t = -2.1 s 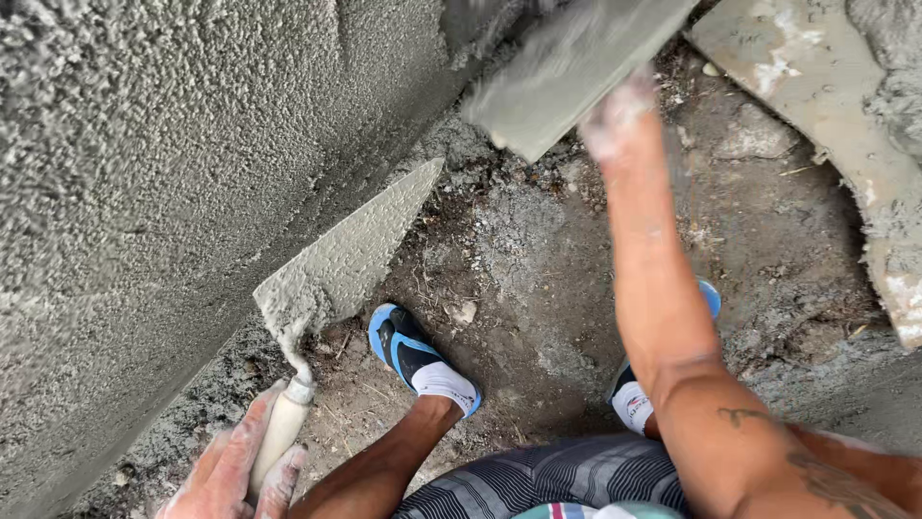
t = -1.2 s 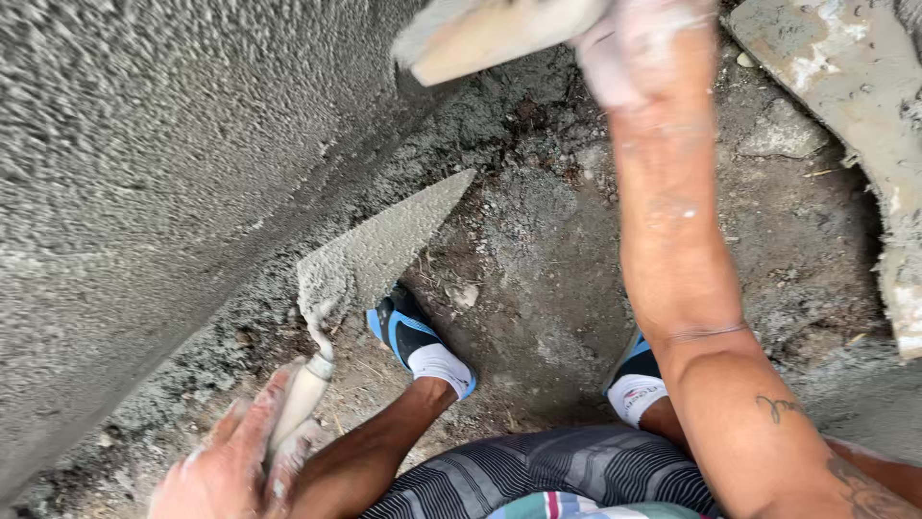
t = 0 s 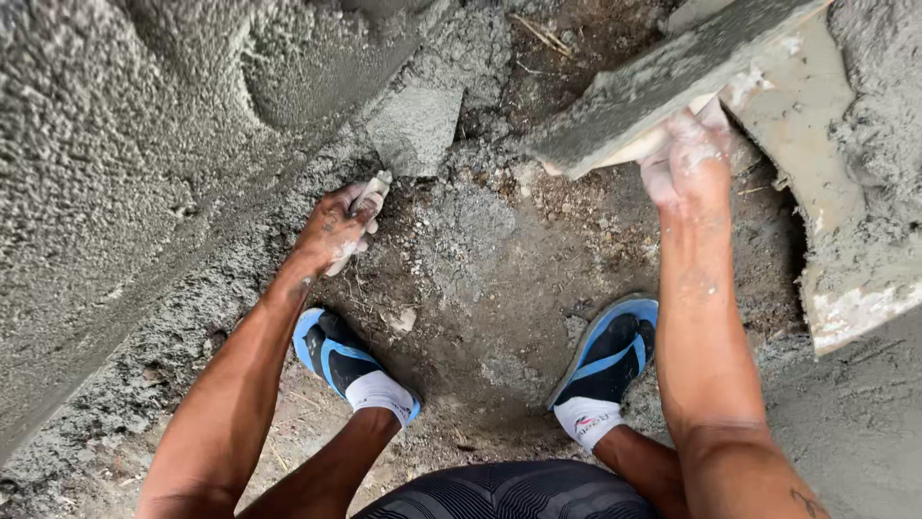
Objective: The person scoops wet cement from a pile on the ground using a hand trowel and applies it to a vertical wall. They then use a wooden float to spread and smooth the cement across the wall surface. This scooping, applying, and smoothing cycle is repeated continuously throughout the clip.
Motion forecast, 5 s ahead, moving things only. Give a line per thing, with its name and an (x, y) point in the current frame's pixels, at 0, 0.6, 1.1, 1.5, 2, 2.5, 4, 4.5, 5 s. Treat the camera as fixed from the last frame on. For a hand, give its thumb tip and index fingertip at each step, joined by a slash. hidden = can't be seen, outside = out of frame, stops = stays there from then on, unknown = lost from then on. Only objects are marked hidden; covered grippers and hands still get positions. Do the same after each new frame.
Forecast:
pointed metal trowel with pale handle: (413, 137) (425, 126) (420, 134) (465, 81) (468, 93) (419, 224) (270, 283) (316, 279) (426, 234)
orange plastering float with wooden handle: (670, 84) (644, 95) (642, 95) (616, 106) (591, 112) (492, 183) hidden hidden hidden
left hand: (368, 226)/(373, 186) (377, 208)/(379, 184) (379, 206)/(383, 181) (434, 158)/(434, 137) (383, 244)/(376, 187) (284, 324)/(328, 270) (275, 398)/(259, 364) (300, 393)/(288, 356) (368, 336)/(365, 292)
right hand: (668, 115)/(686, 82) (631, 129)/(644, 95) (623, 128)/(641, 82) (606, 138)/(617, 94) (588, 132)/(566, 102) (475, 177)/(463, 144) unknown

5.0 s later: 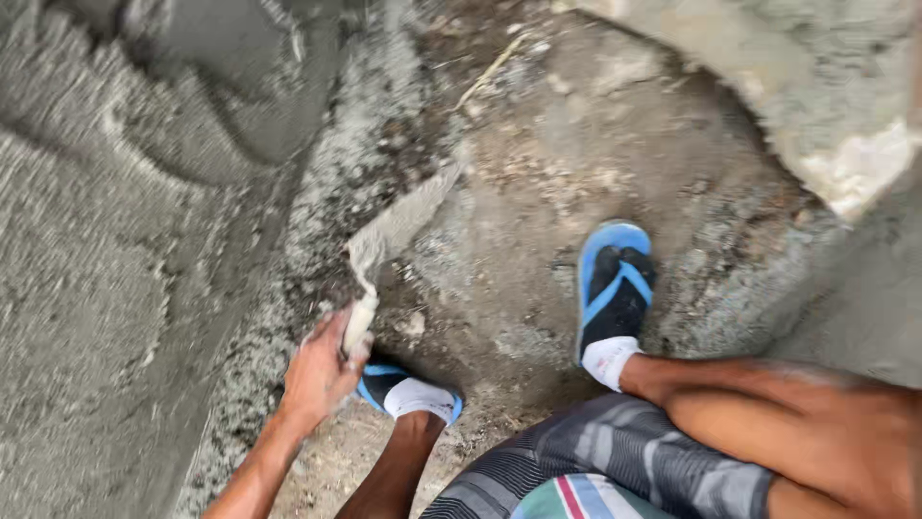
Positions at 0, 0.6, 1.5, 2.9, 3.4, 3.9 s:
pointed metal trowel with pale handle: (389, 238) (746, 38) outside (223, 320) (259, 326) (282, 320)
orange plastering float with wooden handle: hidden outside (853, 75) (316, 59) (202, 68) (435, 40)
left hand: (366, 341)/(352, 304) (664, 73)/(663, 60) (666, 135)/(772, 50) (257, 483)/(214, 429) (272, 492)/(238, 427) (278, 469)/(244, 412)
right hand: outside outside (847, 50)/(781, 12) (323, 102)/(327, 73) outside outside

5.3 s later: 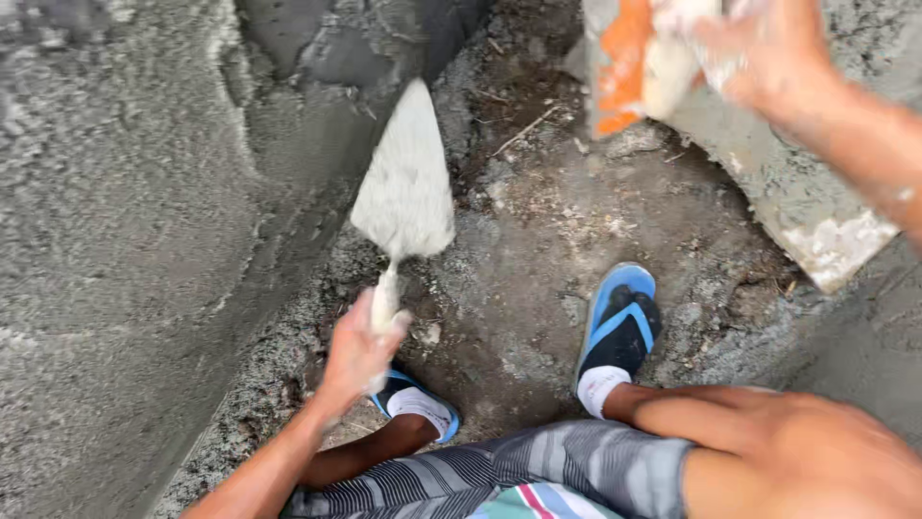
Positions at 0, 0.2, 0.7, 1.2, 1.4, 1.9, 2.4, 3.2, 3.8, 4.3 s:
pointed metal trowel with pale handle: (402, 195) (575, 62) (723, 65) (836, 136) (803, 131) (691, 199) (606, 191) (437, 291) (491, 278) (687, 320)
orange plastering float with wooden handle: (641, 58) (675, 109) (691, 135) (703, 133) (719, 123) (657, 151) (426, 289) (398, 296) (414, 270) (388, 279)
left hand: (411, 315)/(397, 304) (587, 190)/(571, 163) (675, 138)/(666, 131) (680, 147)/(673, 119) (692, 134)/(679, 107) (642, 160)/(679, 167) (376, 267)/(438, 293) (358, 269)/(391, 264) (392, 294)/(386, 256) (350, 282)/(360, 271)
right hand: (695, 44)/outside (685, 121)/(727, 86) (715, 183)/(716, 160) (814, 204)/(842, 193) (801, 200)/(794, 196) (708, 314)/(749, 263) (656, 329)/(660, 293) (487, 382)/(478, 367) (491, 406)/(466, 365) (557, 299)/(571, 289)

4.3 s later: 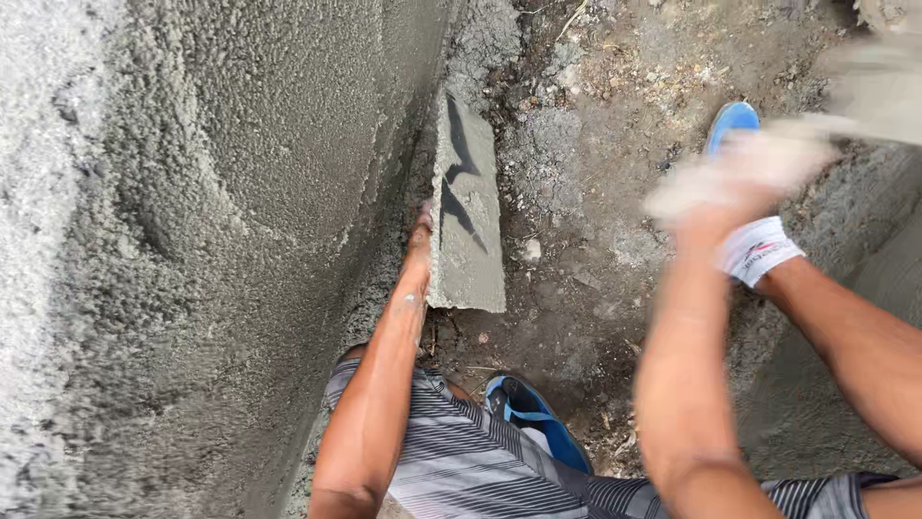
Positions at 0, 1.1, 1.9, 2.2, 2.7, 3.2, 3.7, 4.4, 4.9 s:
pointed metal trowel with pale handle: (857, 101) outside outside outside outside outside outside outside outside
orange plastering float with wooden handle: (467, 205) outside (468, 2) outside outside (425, 19) (439, 10) (445, 23) outside
left hand: (431, 215)/(434, 205) (659, 11)/outside (626, 73)/(594, 51) (584, 105)/(553, 92) (615, 125)/(587, 103) (643, 129)/(604, 120) (603, 152)/(570, 141) (644, 113)/(614, 108) outside
right hand: (684, 143)/(695, 130) outside (479, 18)/(484, 17) outside outside (451, 71)/(466, 21) outside/(451, 3) (470, 71)/(475, 36) (566, 10)/outside

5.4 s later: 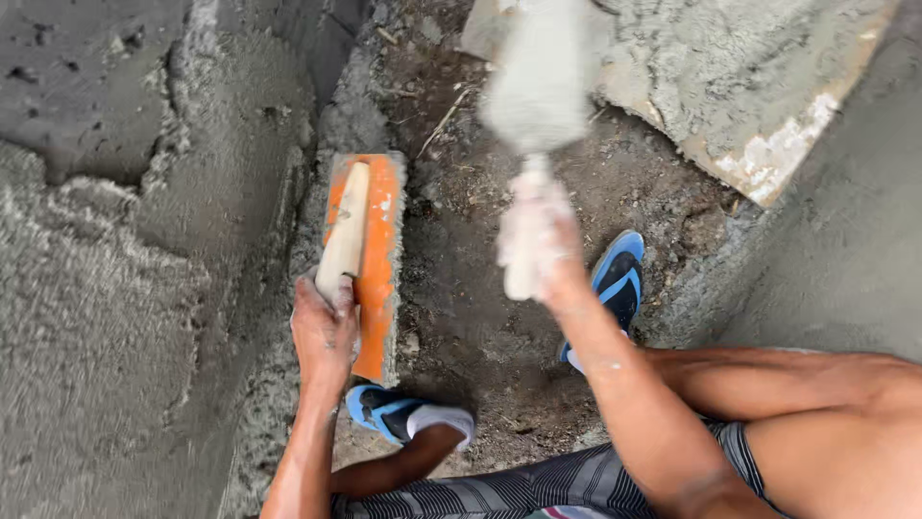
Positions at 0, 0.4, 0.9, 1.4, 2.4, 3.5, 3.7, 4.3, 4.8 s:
pointed metal trowel with pale handle: (536, 101) (632, 99) (604, 137) (361, 193) (692, 159) (648, 234) (361, 199) (667, 197) (690, 132)
orange plastering float with wooden handle: (360, 262) (385, 232) (397, 282) (356, 329) (385, 278) (388, 275) (366, 267) (376, 248) (383, 260)
left hand: (344, 283)/(326, 283) (372, 253)/(370, 232) (379, 294)/(382, 282) (350, 333)/(350, 326) (374, 282)/(389, 275) (386, 288)/(378, 276) (373, 292)/(365, 279) (376, 267)/(377, 247) (384, 277)/(382, 257)
right hand: (533, 193)/(515, 194) (630, 113)/(619, 134) (591, 183)/(580, 163) (377, 298)/(380, 277) (697, 182)/(673, 192) (589, 267)/(619, 254) (385, 320)/(399, 297) (661, 254)/(630, 245) (700, 133)/(679, 144)

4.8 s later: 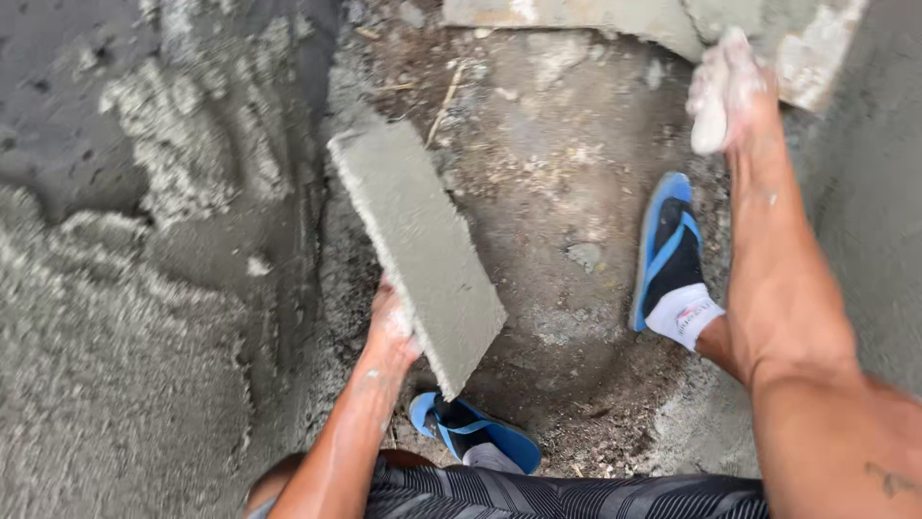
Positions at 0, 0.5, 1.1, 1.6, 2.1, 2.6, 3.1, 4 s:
pointed metal trowel with pale handle: (720, 43) (776, 140) (553, 145) (467, 15) (415, 171) (403, 273) (369, 329) (384, 347)
orange plastering float with wooden handle: (418, 252) (429, 241) (403, 237) (474, 213) (492, 213) (564, 85) (314, 147) (2, 336)
left hand: (422, 269)/(415, 250) (429, 258)/(417, 229) (409, 254)/(399, 236) (458, 248)/(481, 238) (469, 249)/(450, 219) (433, 319)/(446, 298) (404, 383)/(414, 354) (420, 402)/(431, 370)
right hand: (732, 41)/(710, 61) (757, 178)/(759, 181) (507, 250)/(522, 234) (523, 206)/(500, 199) (514, 255)/(497, 238) (560, 117)/(538, 87) (317, 130)/(318, 75) (55, 283)/(43, 176)

